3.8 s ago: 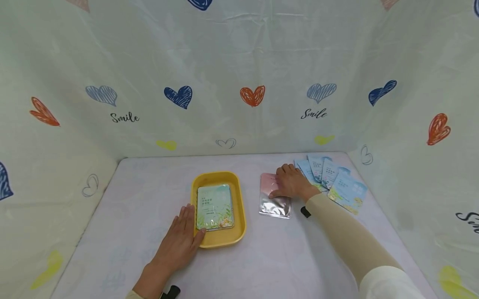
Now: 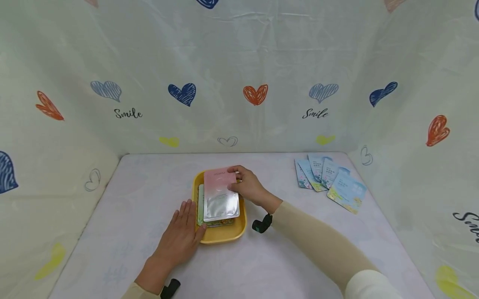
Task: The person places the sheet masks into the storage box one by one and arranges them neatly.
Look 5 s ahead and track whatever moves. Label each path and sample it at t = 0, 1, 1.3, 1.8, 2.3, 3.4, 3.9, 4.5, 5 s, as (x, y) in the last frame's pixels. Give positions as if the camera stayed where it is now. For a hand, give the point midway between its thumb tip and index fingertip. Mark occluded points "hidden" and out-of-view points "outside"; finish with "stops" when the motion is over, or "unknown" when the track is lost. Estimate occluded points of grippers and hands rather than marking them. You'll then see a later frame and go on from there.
pink and silver sheet mask packet: (221, 195) (214, 202) stops
blue sheet mask packet with pink flowers: (301, 176) (301, 176) (301, 176) (301, 176) (301, 176) (300, 172) (296, 174) (279, 187) (272, 193)
right hand: (225, 180) (215, 189) (217, 189) (224, 185) (249, 171) (295, 186) (285, 191) (260, 207) (265, 192)

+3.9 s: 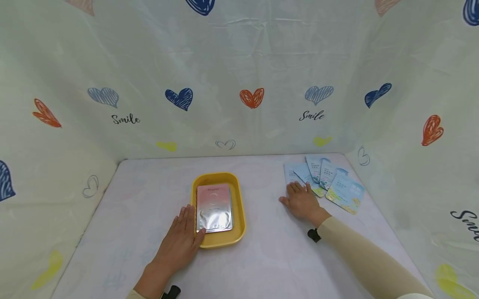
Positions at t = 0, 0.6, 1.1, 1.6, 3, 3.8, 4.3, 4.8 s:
blue sheet mask packet with pink flowers: (294, 176) (277, 189) (270, 196) (273, 196) (273, 188) (272, 193) (271, 190) (263, 184)
right hand: (283, 193) (259, 210) (264, 194) (270, 187) (272, 175) (275, 180) (275, 177) (269, 172)

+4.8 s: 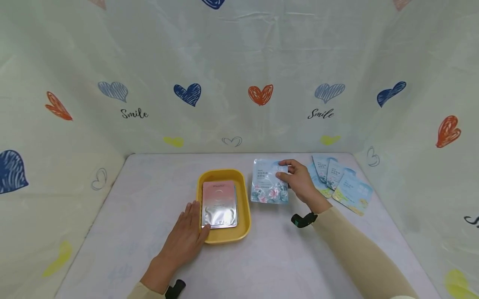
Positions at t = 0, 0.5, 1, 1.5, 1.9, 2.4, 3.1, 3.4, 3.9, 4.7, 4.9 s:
blue sheet mask packet with pink flowers: (269, 182) (249, 186) (228, 195) (218, 202) stops
blue sheet mask packet with yellow flowers: (317, 179) (317, 179) (317, 179) (317, 179) (317, 179) (317, 179) (317, 179) (317, 179) (311, 172) (304, 181) (293, 181)
right hand: (276, 170) (253, 173) (230, 180) (220, 186) (219, 190) (222, 189) (246, 177) (271, 174) (304, 185) (285, 194) (279, 192)

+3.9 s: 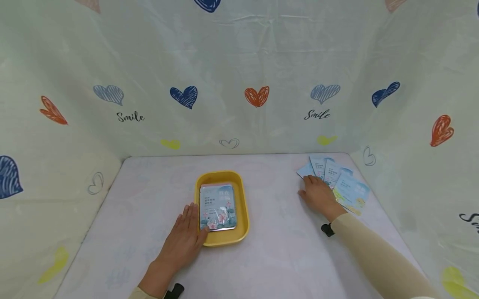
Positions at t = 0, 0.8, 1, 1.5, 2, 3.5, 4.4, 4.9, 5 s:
blue sheet mask packet with yellow flowers: (308, 173) (302, 181) (291, 182) (288, 184) (287, 190) (287, 193) (285, 187) stops
right hand: (302, 186) (283, 195) (277, 193) (292, 190) (287, 200) (284, 185) (285, 173) stops

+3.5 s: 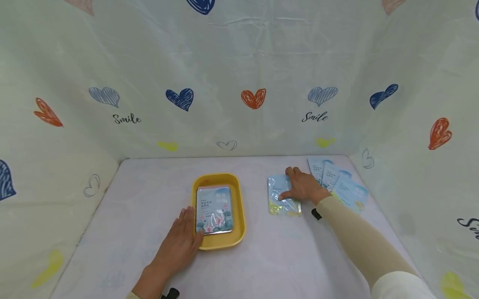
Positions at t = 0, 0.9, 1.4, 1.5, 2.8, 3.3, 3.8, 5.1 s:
blue sheet mask packet with yellow flowers: (284, 196) (282, 190) (279, 191) (278, 189) (245, 188) (228, 193) (216, 202) (214, 208)
right hand: (281, 188) (283, 175) (282, 177) (282, 176) (251, 174) (232, 179) (218, 186) (217, 193)

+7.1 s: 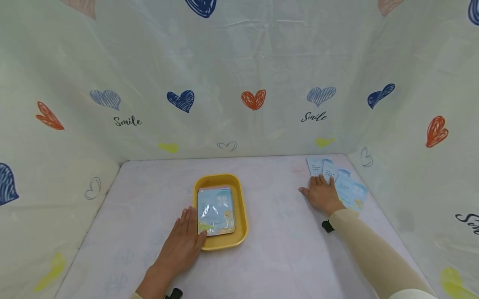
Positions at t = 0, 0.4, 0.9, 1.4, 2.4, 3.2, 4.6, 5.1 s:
blue sheet mask packet with pink flowers: (315, 169) (305, 173) (285, 185) (275, 190) (277, 193) (278, 188) (274, 187) (269, 185)
right hand: (306, 184) (295, 188) (267, 203) (267, 194) (278, 186) (278, 175) (282, 176) (277, 173)

